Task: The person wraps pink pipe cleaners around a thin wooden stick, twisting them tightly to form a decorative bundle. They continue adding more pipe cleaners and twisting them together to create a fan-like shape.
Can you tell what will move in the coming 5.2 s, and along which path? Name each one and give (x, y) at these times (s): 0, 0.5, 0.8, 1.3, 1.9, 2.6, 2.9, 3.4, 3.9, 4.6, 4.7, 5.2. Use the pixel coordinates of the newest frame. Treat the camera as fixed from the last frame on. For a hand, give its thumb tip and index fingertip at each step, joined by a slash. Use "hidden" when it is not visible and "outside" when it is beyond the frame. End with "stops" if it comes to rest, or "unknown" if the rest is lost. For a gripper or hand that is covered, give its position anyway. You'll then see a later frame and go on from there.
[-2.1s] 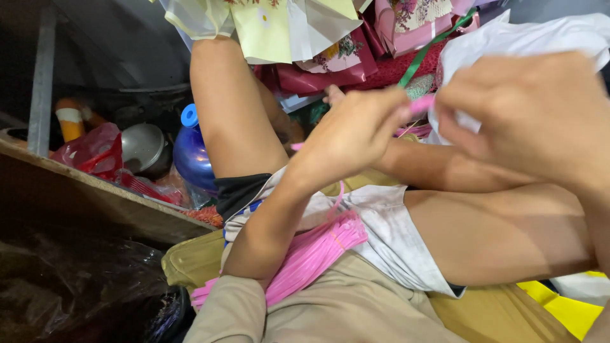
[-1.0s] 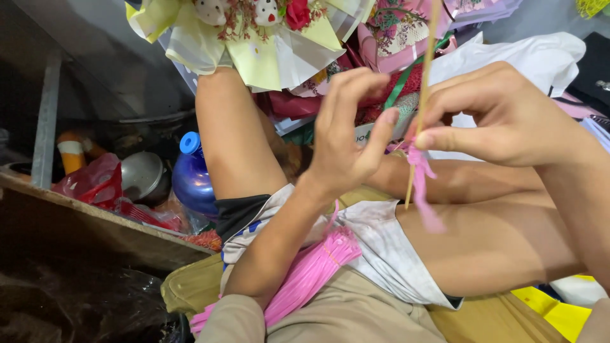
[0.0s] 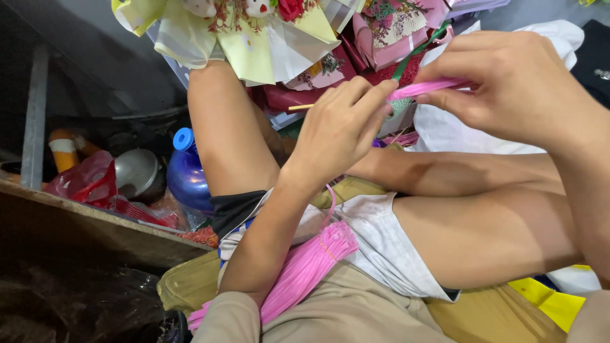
thin wooden stick: (386, 96) (364, 72) (348, 67) (358, 66) (400, 101) (375, 146) (357, 91) (350, 88) (371, 138) (359, 99) (367, 150) (366, 166)
pink pipe cleaner fan: (415, 91) (385, 99) (363, 108) (360, 104) (389, 106) (368, 142) (355, 102) (349, 95) (375, 134) (356, 105) (368, 147) (369, 166)
left hand: (385, 104)/(392, 84) (358, 77)/(378, 77) (359, 75)/(372, 68) (361, 85)/(376, 58) (384, 111)/(400, 107) (372, 139)/(354, 151) (348, 92)/(345, 115) (341, 85)/(344, 112) (373, 128)/(356, 143) (355, 105)/(353, 129) (361, 138)/(345, 158) (366, 152)/(342, 164)
right hand: (420, 93)/(419, 84) (383, 89)/(377, 75) (385, 121)/(363, 85) (381, 123)/(366, 107) (440, 58)/(441, 63) (390, 106)/(390, 107) (380, 147)/(394, 150) (385, 121)/(388, 124) (391, 101)/(408, 106) (383, 127)/(386, 125) (382, 128)/(387, 127) (380, 139)/(385, 140)

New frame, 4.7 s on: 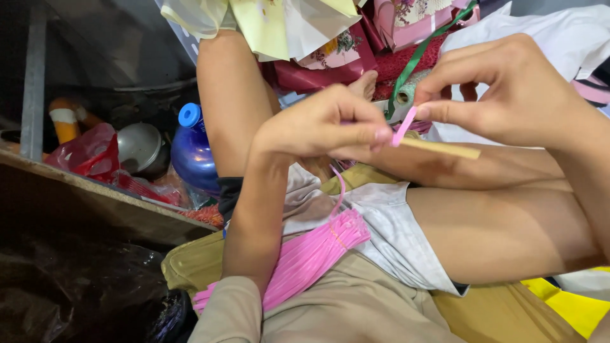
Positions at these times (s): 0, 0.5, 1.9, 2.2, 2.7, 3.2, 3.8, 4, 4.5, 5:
thin wooden stick: (393, 140) (388, 157) (434, 76) (436, 99) (450, 94) (405, 57) (415, 63) (413, 60) (410, 83) (417, 92)
pink pipe cleaner fan: (393, 137) (392, 157) (418, 87) (417, 116) (421, 123) (396, 79) (399, 59) (398, 54) (397, 72) (411, 90)
left hand: (389, 127)/(367, 148) (391, 142)/(362, 154) (430, 87)/(418, 119) (429, 99)/(411, 144) (428, 105)/(453, 124) (408, 72)/(394, 52) (400, 74)/(404, 60) (399, 71)/(402, 61) (400, 81)/(409, 67) (405, 93)/(417, 86)
right hand: (410, 116)/(415, 116) (407, 128)/(412, 130) (450, 69)/(465, 62) (450, 95)/(458, 75) (460, 85)/(455, 73) (396, 98)/(405, 63) (428, 72)/(421, 91) (423, 70)/(424, 83) (431, 92)/(418, 118) (424, 102)/(408, 130)

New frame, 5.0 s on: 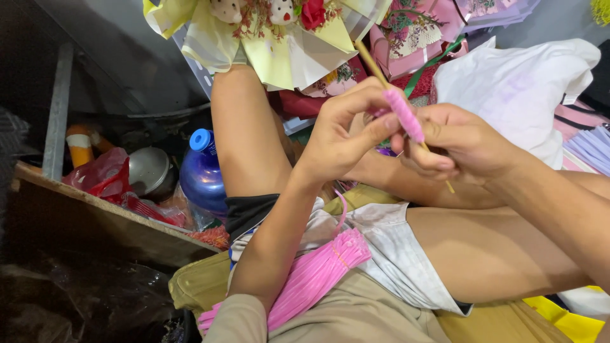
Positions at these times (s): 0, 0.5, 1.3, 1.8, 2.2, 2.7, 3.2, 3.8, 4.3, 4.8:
thin wooden stick: (406, 116) (406, 96) (390, 103) (410, 111) (454, 82) (348, 62) (327, 59) (389, 73) (415, 41) (367, 54)
pink pipe cleaner fan: (400, 114) (384, 98) (380, 125) (401, 139) (416, 96) (386, 78) (376, 67) (432, 84) (466, 47) (405, 59)
left hand: (395, 117)/(405, 111) (396, 104)/(393, 99) (351, 93)/(352, 87) (402, 113)/(399, 111) (366, 89)/(348, 41) (353, 75)/(364, 70) (341, 72)/(352, 85) (403, 84)/(398, 101) (430, 68)/(434, 73) (387, 68)/(391, 77)
right hand: (413, 124)/(401, 149) (427, 103)/(424, 114) (414, 116)/(411, 119) (414, 111)/(418, 117) (426, 83)/(438, 82) (378, 101)/(380, 102) (392, 87)/(396, 88) (486, 91)/(494, 98) (514, 42)/(528, 39) (441, 102)/(447, 106)

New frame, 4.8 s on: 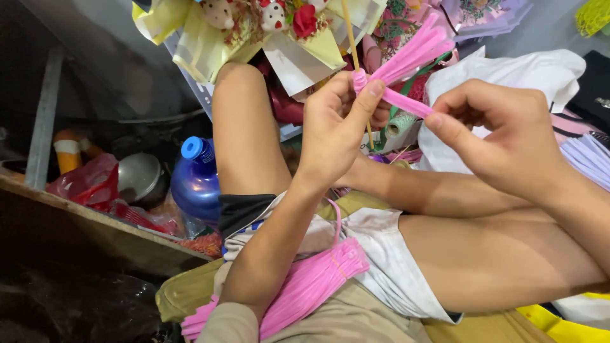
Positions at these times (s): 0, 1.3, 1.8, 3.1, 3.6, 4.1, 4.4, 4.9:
thin wooden stick: (357, 69) (378, 74) (364, 71) (427, 114) (426, 116) (411, 110) (382, 80) (368, 60)
pink pipe cleaner fan: (396, 74) (404, 84) (393, 86) (416, 142) (404, 142) (396, 136) (388, 105) (386, 78)
left hand: (377, 83)/(381, 91) (388, 88)/(382, 96) (377, 86)/(362, 110) (415, 130)/(411, 136) (401, 133)/(396, 140) (392, 127)/(386, 135) (378, 104)/(379, 109) (375, 85)/(376, 80)
right hand: (431, 116)/(438, 120) (447, 111)/(455, 137) (445, 112)/(443, 118) (474, 90)/(473, 104) (451, 108)/(462, 126) (441, 120)/(447, 136) (419, 144)/(419, 152) (443, 103)/(433, 125)

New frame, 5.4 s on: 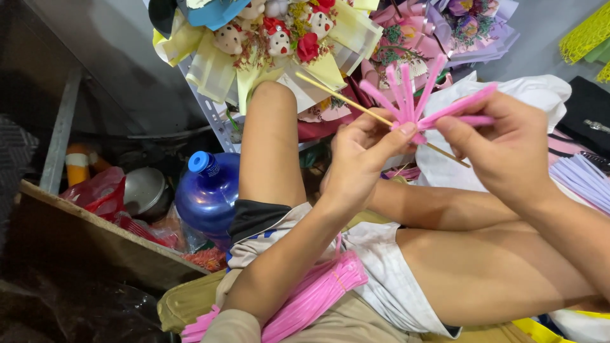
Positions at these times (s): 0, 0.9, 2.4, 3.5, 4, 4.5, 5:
thin wooden stick: (383, 120) (395, 136) (367, 106) (361, 98) (196, 71) (363, 110) (382, 114)
pink pipe cleaner fan: (415, 110) (423, 129) (409, 131) (407, 106) (237, 55) (418, 108) (327, 64)
left hand: (408, 128)/(402, 124) (416, 148)/(415, 155) (388, 127)/(388, 127) (389, 116)/(374, 125) (237, 73)/(231, 76) (403, 132)/(399, 114) (345, 103)/(345, 99)
right hand: (439, 120)/(441, 118) (418, 142)/(425, 143) (431, 121)/(436, 122) (437, 122)/(448, 116) (476, 85)/(476, 86) (405, 146)/(403, 133) (428, 130)/(423, 133)

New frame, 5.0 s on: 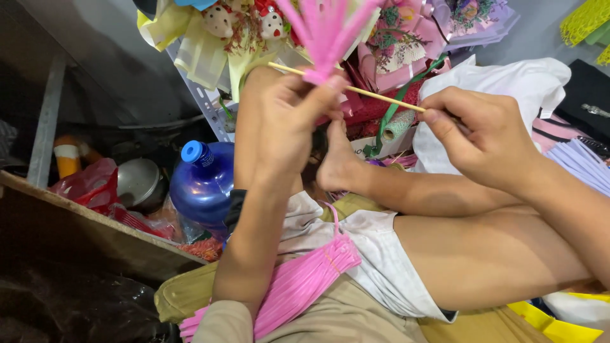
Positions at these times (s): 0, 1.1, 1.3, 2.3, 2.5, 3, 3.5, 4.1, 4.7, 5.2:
thin wooden stick: (381, 97) (425, 124) (407, 163) (562, 32) (530, 36) (451, 44) (486, 40) (429, 63) (379, 83) (424, 38)
pink pipe cleaner fan: (324, 43) (401, 89) (397, 92) (425, 120) (389, 93) (432, 98) (447, 81) (440, 85) (412, 111) (437, 86)
left hand: (343, 85)/(343, 81) (406, 115)/(407, 128) (405, 113)/(415, 119) (426, 144)/(408, 156) (397, 116)/(393, 131) (406, 134)/(413, 122) (405, 114)/(408, 109) (393, 107)/(394, 111) (310, 70)/(311, 73) (326, 75)/(320, 76)
right hand: (429, 114)/(424, 117) (421, 131)/(423, 118) (416, 135)/(414, 128) (523, 34)/(534, 29) (528, 30)/(532, 35) (435, 93)/(449, 108) (457, 75)/(475, 96) (425, 98)/(435, 116) (402, 131)/(425, 150) (425, 102)/(436, 117)

